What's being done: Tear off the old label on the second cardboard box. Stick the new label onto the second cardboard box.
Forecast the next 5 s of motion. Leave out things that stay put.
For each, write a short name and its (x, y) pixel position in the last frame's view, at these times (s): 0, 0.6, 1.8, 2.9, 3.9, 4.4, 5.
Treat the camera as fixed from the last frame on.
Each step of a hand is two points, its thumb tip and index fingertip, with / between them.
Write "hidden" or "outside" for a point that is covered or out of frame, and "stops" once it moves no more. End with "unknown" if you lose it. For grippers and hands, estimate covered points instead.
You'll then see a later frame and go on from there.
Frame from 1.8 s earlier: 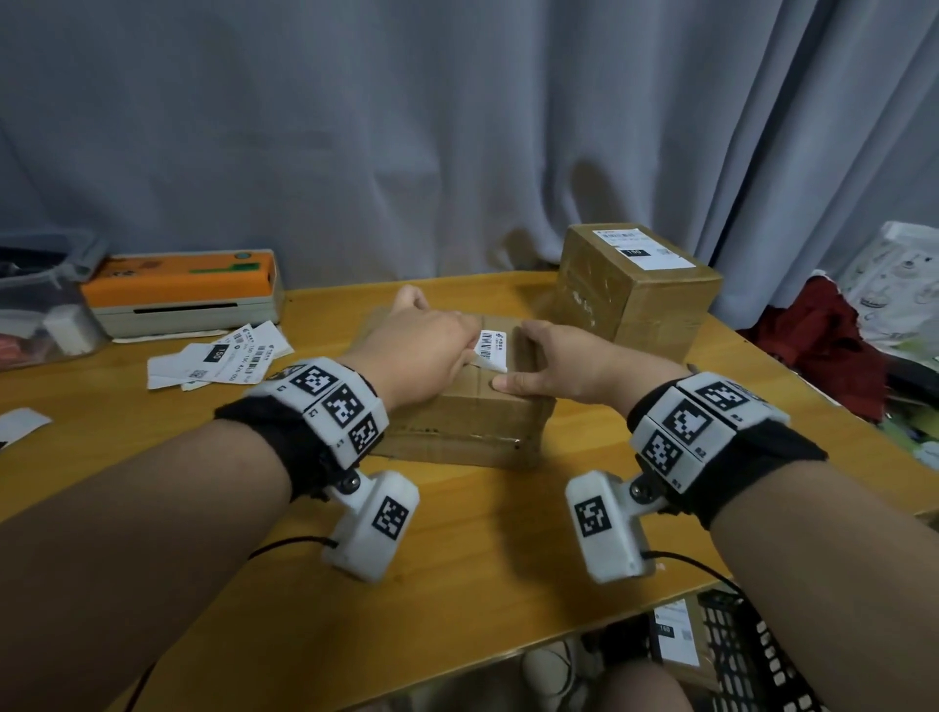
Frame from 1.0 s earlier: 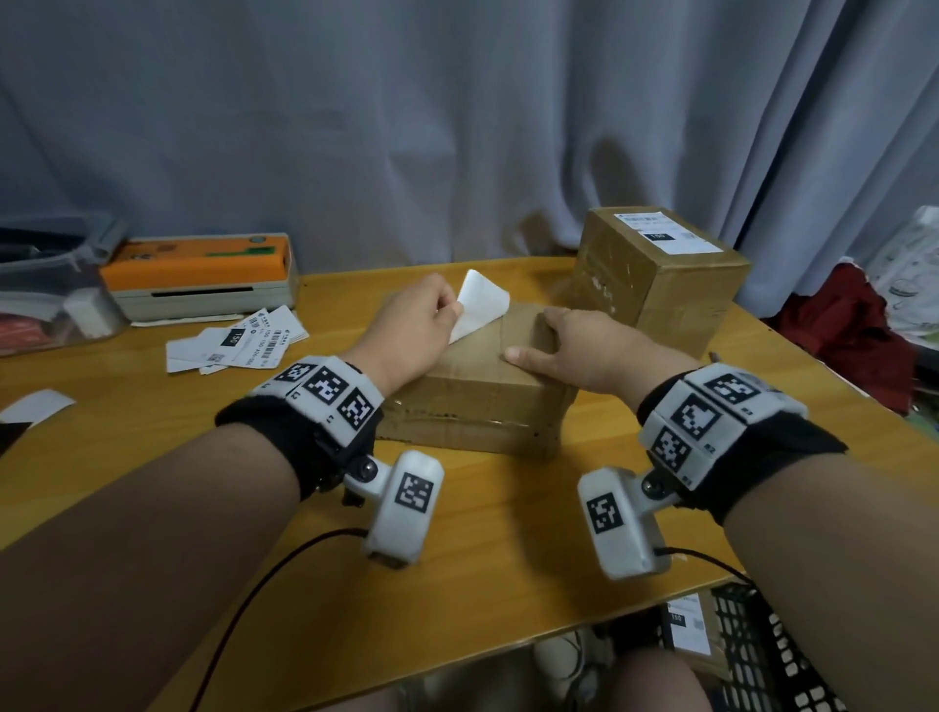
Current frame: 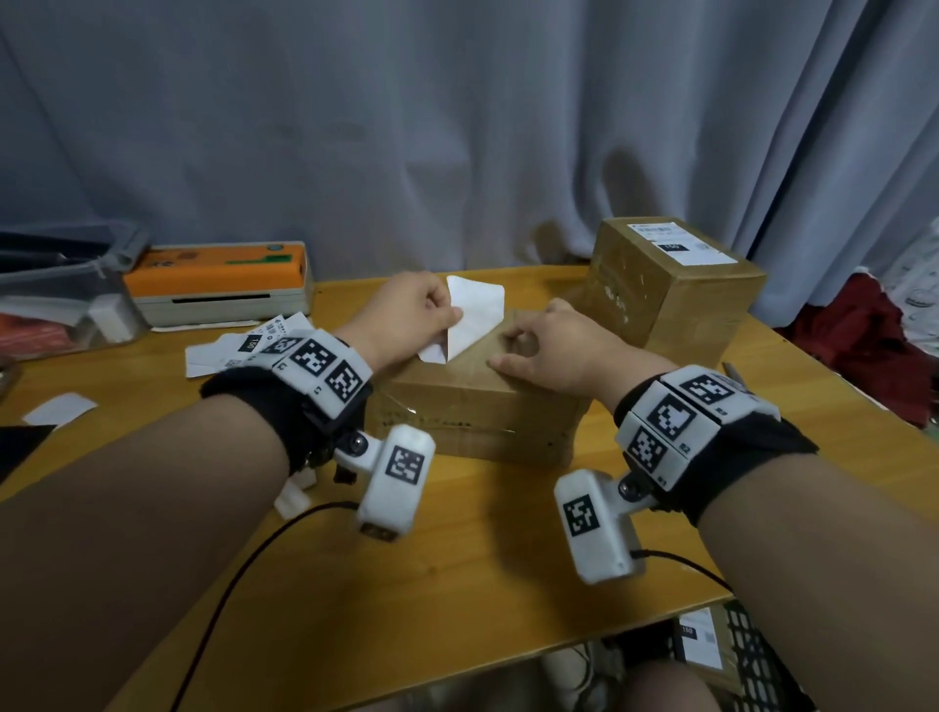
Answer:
old white shipping label: (468, 316) (441, 314) (340, 456) hidden hidden hidden (283, 492)
tiny white label scrap: hidden hidden (422, 328) (426, 321) (443, 317) (413, 303) hidden
left hand: (461, 306)/(450, 315) (422, 288)/(418, 302) (309, 477)/(305, 471) (410, 356)/(408, 326) (393, 335)/(393, 336) (390, 341)/(394, 298) (269, 394)/(271, 373)
right hand: (486, 358)/(502, 338) (483, 355)/(504, 338) (403, 379)/(408, 338) (438, 319)/(415, 320) (447, 304)/(448, 305) (423, 289)/(423, 293) (326, 469)/(331, 463)

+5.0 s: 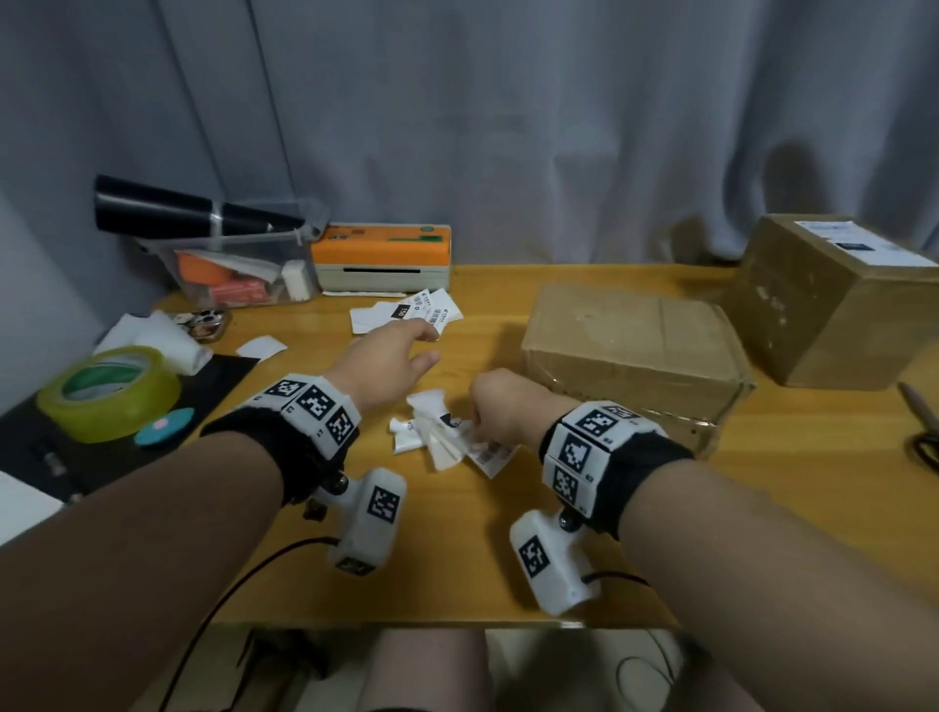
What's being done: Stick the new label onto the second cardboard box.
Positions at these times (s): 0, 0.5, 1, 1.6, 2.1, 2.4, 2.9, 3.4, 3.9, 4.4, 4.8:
new shipping label marked 150: (415, 311) (428, 318) (444, 334) (452, 255) (607, 263) (593, 214) (582, 253) (581, 250) (581, 262) (588, 273) (584, 271)
left hand: (438, 349)/(437, 333) (411, 312)/(408, 298) (422, 344)/(445, 300) (448, 185)/(447, 196) (565, 212)/(569, 216) (568, 197)/(576, 200) (584, 190)/(603, 193) (582, 192)/(595, 196) (583, 201)/(595, 207) (583, 210)/(588, 220) (579, 210)/(582, 220)
right hand: (476, 423)/(479, 419) (461, 326)/(445, 314) (478, 278)/(473, 278) (472, 216)/(483, 205) (635, 166)/(629, 200) (647, 187)/(662, 182) (596, 197)/(585, 180) (597, 199)/(581, 183) (592, 207)/(579, 197) (589, 215)/(583, 217) (593, 204)/(587, 218)

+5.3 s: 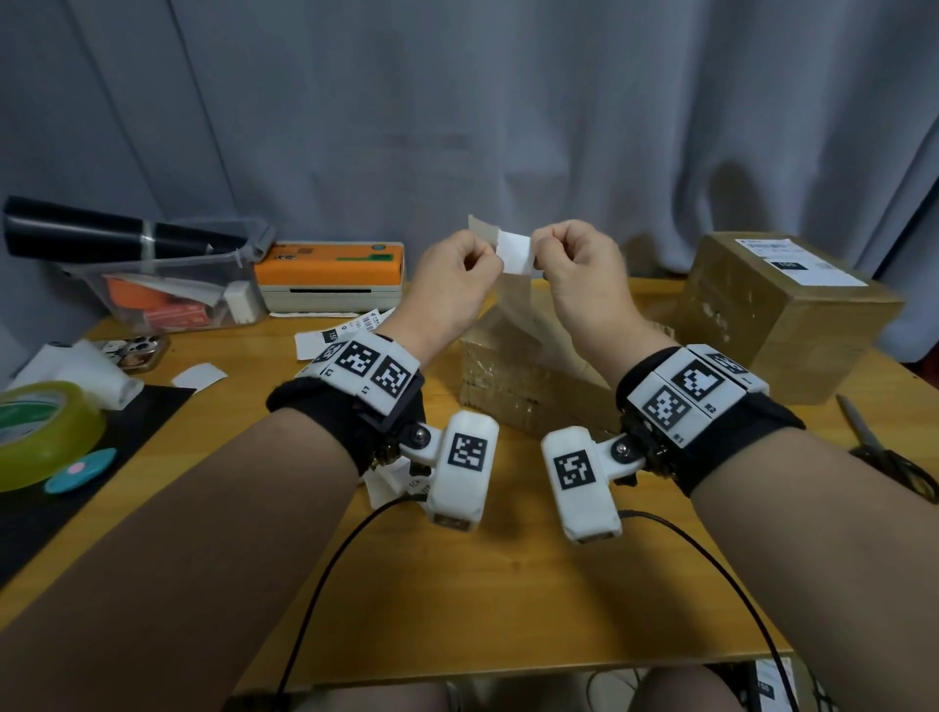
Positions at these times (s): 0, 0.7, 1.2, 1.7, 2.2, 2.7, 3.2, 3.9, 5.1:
left hand: (492, 258)/(492, 270) (501, 232)/(501, 247) (512, 261)/(510, 266) (519, 263)/(520, 270) (504, 266)/(499, 279) (503, 254)/(494, 274) (511, 260)/(504, 274) (502, 253)/(487, 283) (446, 251)/(449, 277)
right hand: (539, 235)/(530, 251) (533, 234)/(521, 238) (503, 259)/(502, 254) (516, 262)/(513, 264) (528, 260)/(521, 270) (519, 259)/(498, 259) (508, 247)/(503, 257) (515, 251)/(514, 274) (545, 245)/(535, 275)

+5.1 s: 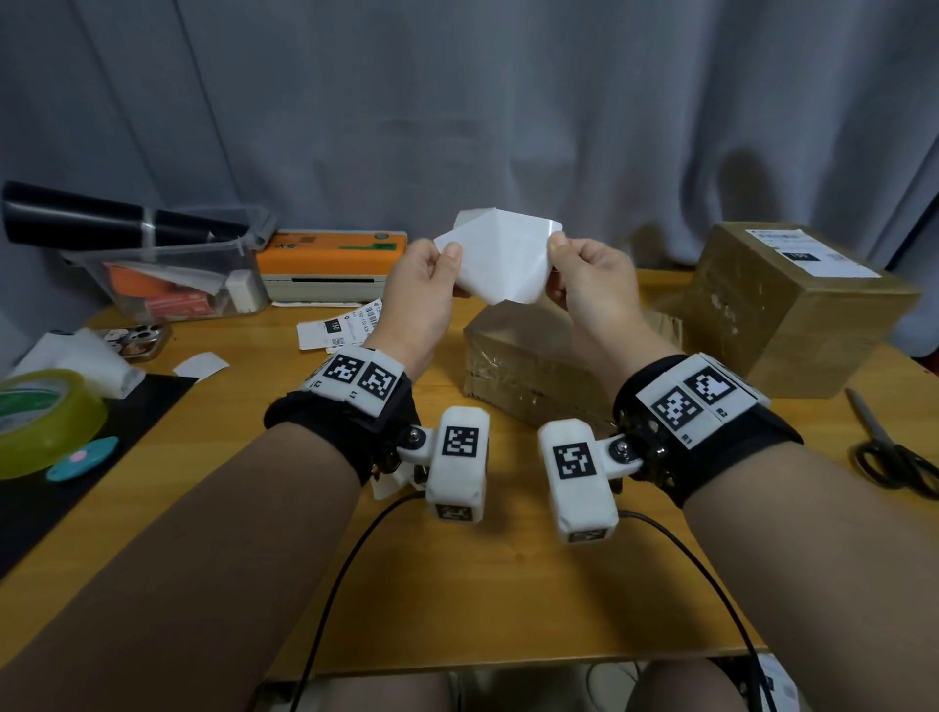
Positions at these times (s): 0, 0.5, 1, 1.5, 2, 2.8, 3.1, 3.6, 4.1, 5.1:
flat taped cardboard box: (546, 361) (546, 361) (546, 361) (546, 361) (546, 361) (546, 361) (546, 361) (546, 361) (546, 361) (591, 389)
new shipping label marked 150: (516, 257) (526, 264) (524, 271) (537, 253) (579, 252) (608, 232) (625, 214) (565, 211) (625, 210) (615, 280)
white label backing paper: (467, 255) (454, 267) (434, 281) (417, 269) (407, 327) hidden hidden hidden hidden (439, 425)
left hand: (451, 239)/(454, 265) (428, 248)/(428, 275) (388, 271)/(387, 298) (345, 272)/(354, 290) (405, 298)/(401, 303) (567, 273)/(526, 205) (615, 259)/(590, 207) (534, 206)/(527, 209) (549, 257)/(540, 262) (538, 345)/(516, 367)
right hand: (552, 232)/(542, 264) (568, 237)/(560, 265) (576, 237)/(561, 262) (616, 231)/(601, 248) (615, 219)/(599, 233) (637, 196)/(634, 213) (651, 182)/(641, 213) (642, 218)/(653, 143) (668, 203)/(662, 209) (646, 287)/(639, 283)

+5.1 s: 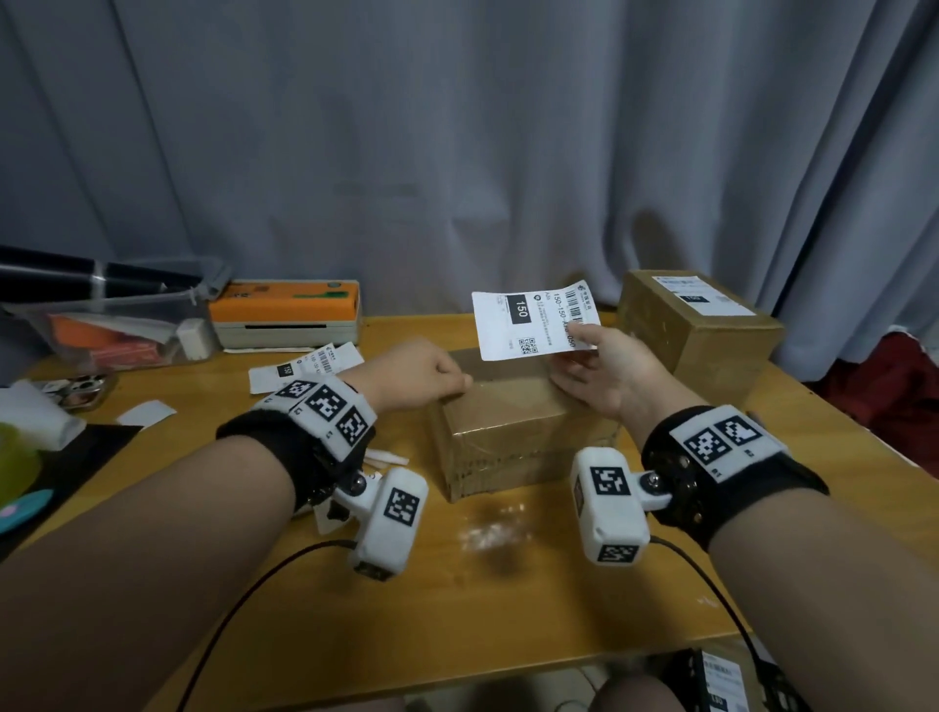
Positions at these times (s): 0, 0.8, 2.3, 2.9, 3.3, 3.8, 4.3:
new shipping label marked 150: (534, 321) (514, 358) (511, 374) stops
left hand: (470, 380)/(453, 401) (487, 360)/(475, 366) (488, 371)/(479, 378) (486, 373)/(479, 380) (479, 359)/(462, 379) (490, 388)/(479, 359) (487, 417)/(459, 358)
right hand: (560, 327)/(556, 324) (550, 352)/(569, 358) (523, 374)/(533, 351) (513, 382)/(532, 354) (538, 379)/(528, 358) (549, 379)/(545, 351) (517, 382)/(520, 356)

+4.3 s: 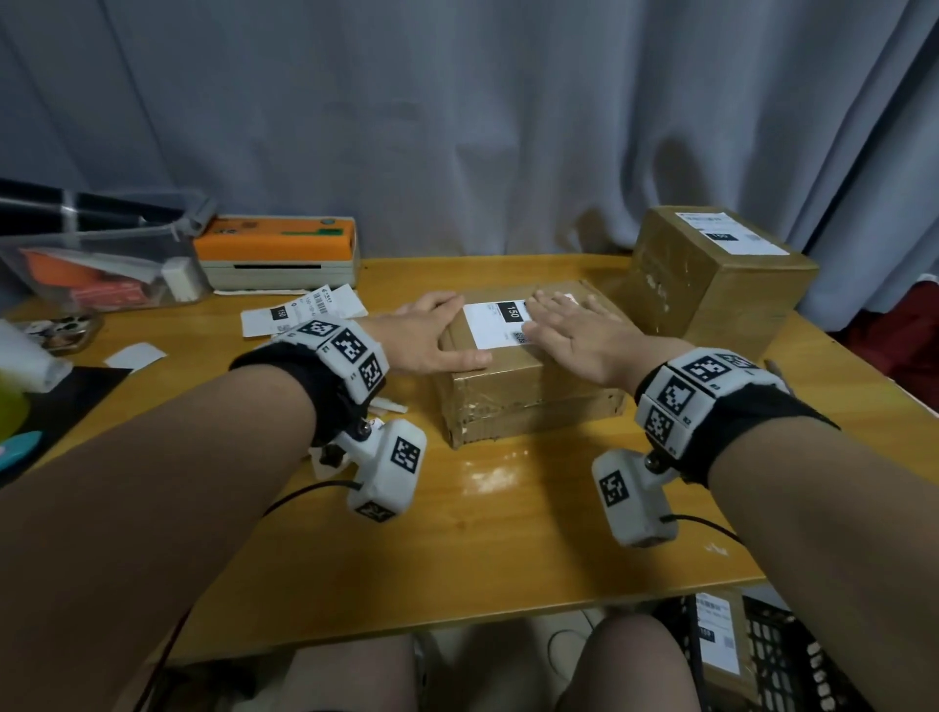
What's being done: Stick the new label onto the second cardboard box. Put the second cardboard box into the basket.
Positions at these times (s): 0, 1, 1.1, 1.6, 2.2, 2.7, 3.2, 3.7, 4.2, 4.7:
flat taped cardboard box: (531, 367) (531, 367) (531, 367) (531, 367) (531, 367) (532, 363) (581, 337) outside outside (876, 677)
new shipping label marked 150: (514, 321) (514, 321) (514, 321) (514, 321) (514, 321) (533, 323) (580, 308) outside outside (884, 679)
left hand: (492, 360)/(463, 298) (480, 374)/(451, 295) (479, 373)/(450, 295) (514, 326)/(497, 293) (499, 339)/(480, 293) (503, 306)/(461, 309) (581, 260)/(524, 285) outside/(917, 388) outside (866, 650)/(826, 631)
right hand: (526, 324)/(529, 297) (492, 316)/(495, 291) (523, 311)/(523, 286) (564, 312)/(560, 289) (560, 312)/(571, 283) (605, 311)/(652, 351) (593, 293)/(605, 288) outside outside outside

